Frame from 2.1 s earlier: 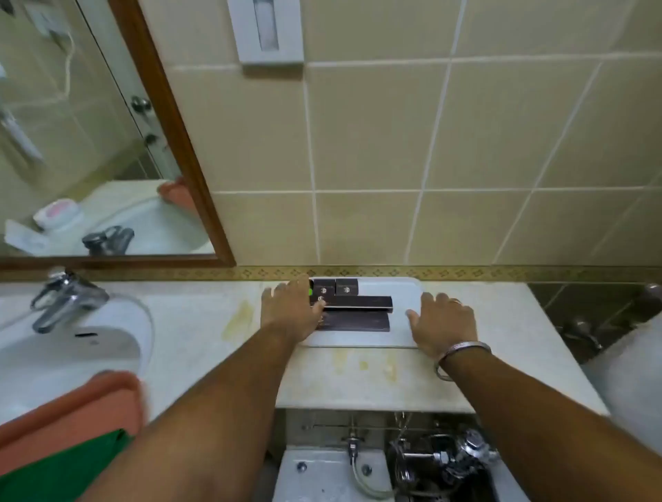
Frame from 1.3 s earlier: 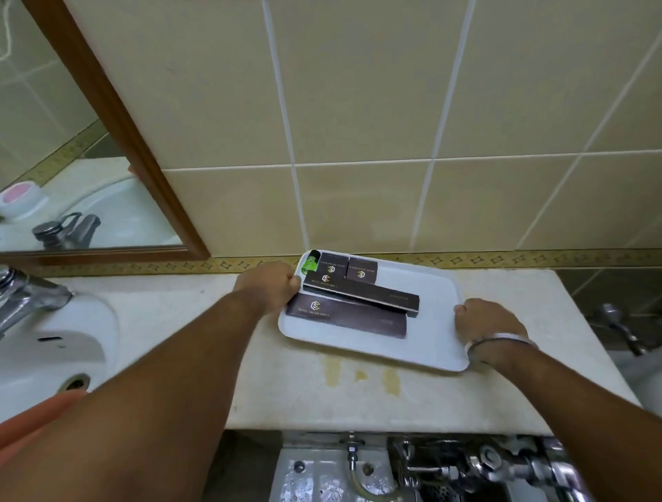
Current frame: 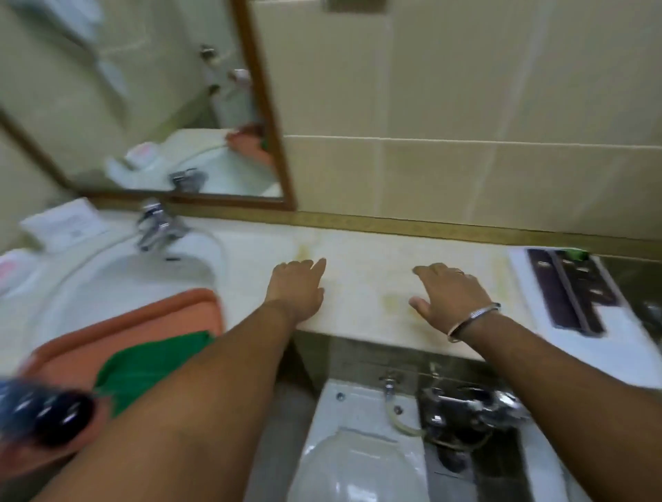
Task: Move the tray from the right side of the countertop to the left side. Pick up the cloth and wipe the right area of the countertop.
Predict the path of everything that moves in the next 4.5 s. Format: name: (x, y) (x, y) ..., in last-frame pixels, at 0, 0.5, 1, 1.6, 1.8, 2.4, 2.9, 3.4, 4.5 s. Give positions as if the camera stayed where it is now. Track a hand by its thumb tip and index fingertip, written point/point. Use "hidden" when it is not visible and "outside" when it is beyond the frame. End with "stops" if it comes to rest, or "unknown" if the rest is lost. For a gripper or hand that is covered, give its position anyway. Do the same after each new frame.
green cloth: (150, 367) (193, 369) (200, 310) (442, 294) (437, 297) (414, 267) (432, 270) (406, 275) (292, 311)
left hand: (323, 286)/(322, 257) (121, 357)/(134, 340) (132, 307)/(115, 304) (357, 248)/(351, 235) (318, 301)/(295, 268) (313, 310)/(286, 275) (315, 313)/(286, 275) (313, 309)/(284, 273) (249, 242)/(242, 227)
right hand: (411, 295)/(416, 267) (161, 359)/(177, 339) (186, 294)/(192, 298) (459, 294)/(488, 295) (422, 287)/(435, 259) (392, 257)/(391, 239) (406, 260)/(414, 242) (374, 267)/(381, 246) (285, 314)/(263, 301)

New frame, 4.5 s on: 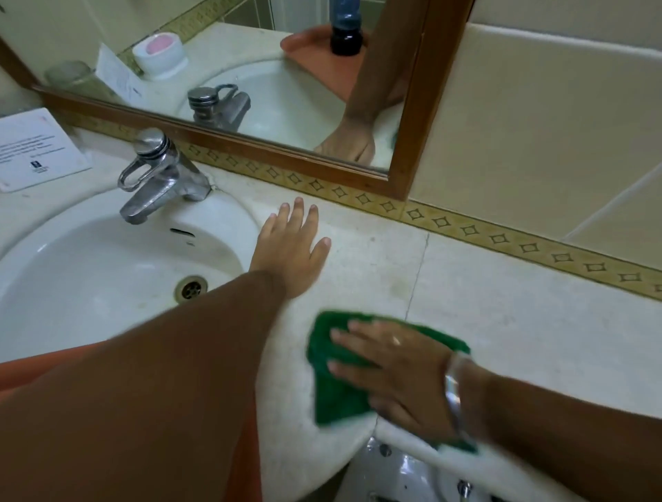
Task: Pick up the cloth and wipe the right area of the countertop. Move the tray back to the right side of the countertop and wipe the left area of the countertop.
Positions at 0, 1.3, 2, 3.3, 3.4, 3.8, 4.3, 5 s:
white tray with toiletry boxes: outside outside outside outside outside outside outside (637, 365)
green cloth: (378, 373) (416, 379) (632, 463) (387, 303) (367, 307) (318, 282) stops
left hand: (324, 236)/(312, 205) (318, 235)/(306, 204) (577, 350)/(552, 291) (321, 255)/(334, 227) (297, 250)/(313, 220) (645, 307)/(622, 286) outside (536, 403)/(570, 427)
right hand: (380, 401)/(342, 364) (419, 435)/(389, 382) outside (402, 359)/(380, 310) (386, 376)/(356, 328) outside outside outside

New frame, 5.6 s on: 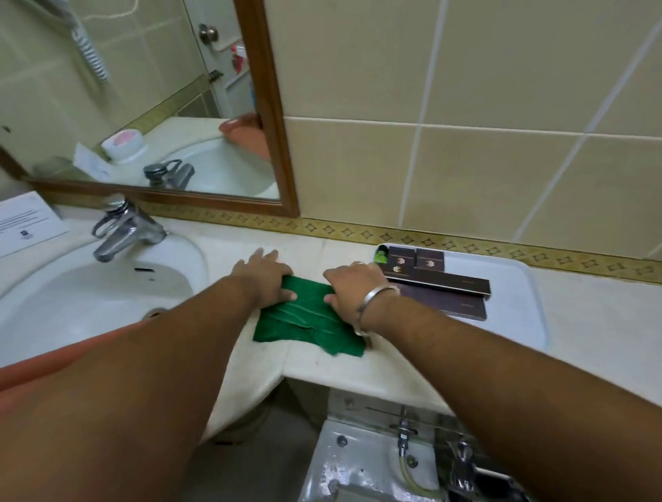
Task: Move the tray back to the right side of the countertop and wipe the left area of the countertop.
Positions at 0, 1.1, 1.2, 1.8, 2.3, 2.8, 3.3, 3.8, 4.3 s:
green cloth: (310, 316) (616, 369) (607, 368) (601, 421) (661, 426) (641, 351) (558, 402) (575, 374) (230, 346)
left hand: (296, 297)/(289, 275) (552, 317)/(553, 279) (532, 331)/(521, 290) (537, 344)/(507, 299) (535, 343)/(509, 298) (543, 346)/(520, 296) (568, 353)/(541, 299) (623, 377)/(615, 360) (92, 384)/(94, 371)
right hand: (325, 294)/(333, 280) outside (648, 368)/outside (636, 414)/(597, 366) outside/(645, 369) outside/(645, 294) outside/(651, 356) outside (203, 382)/(220, 362)

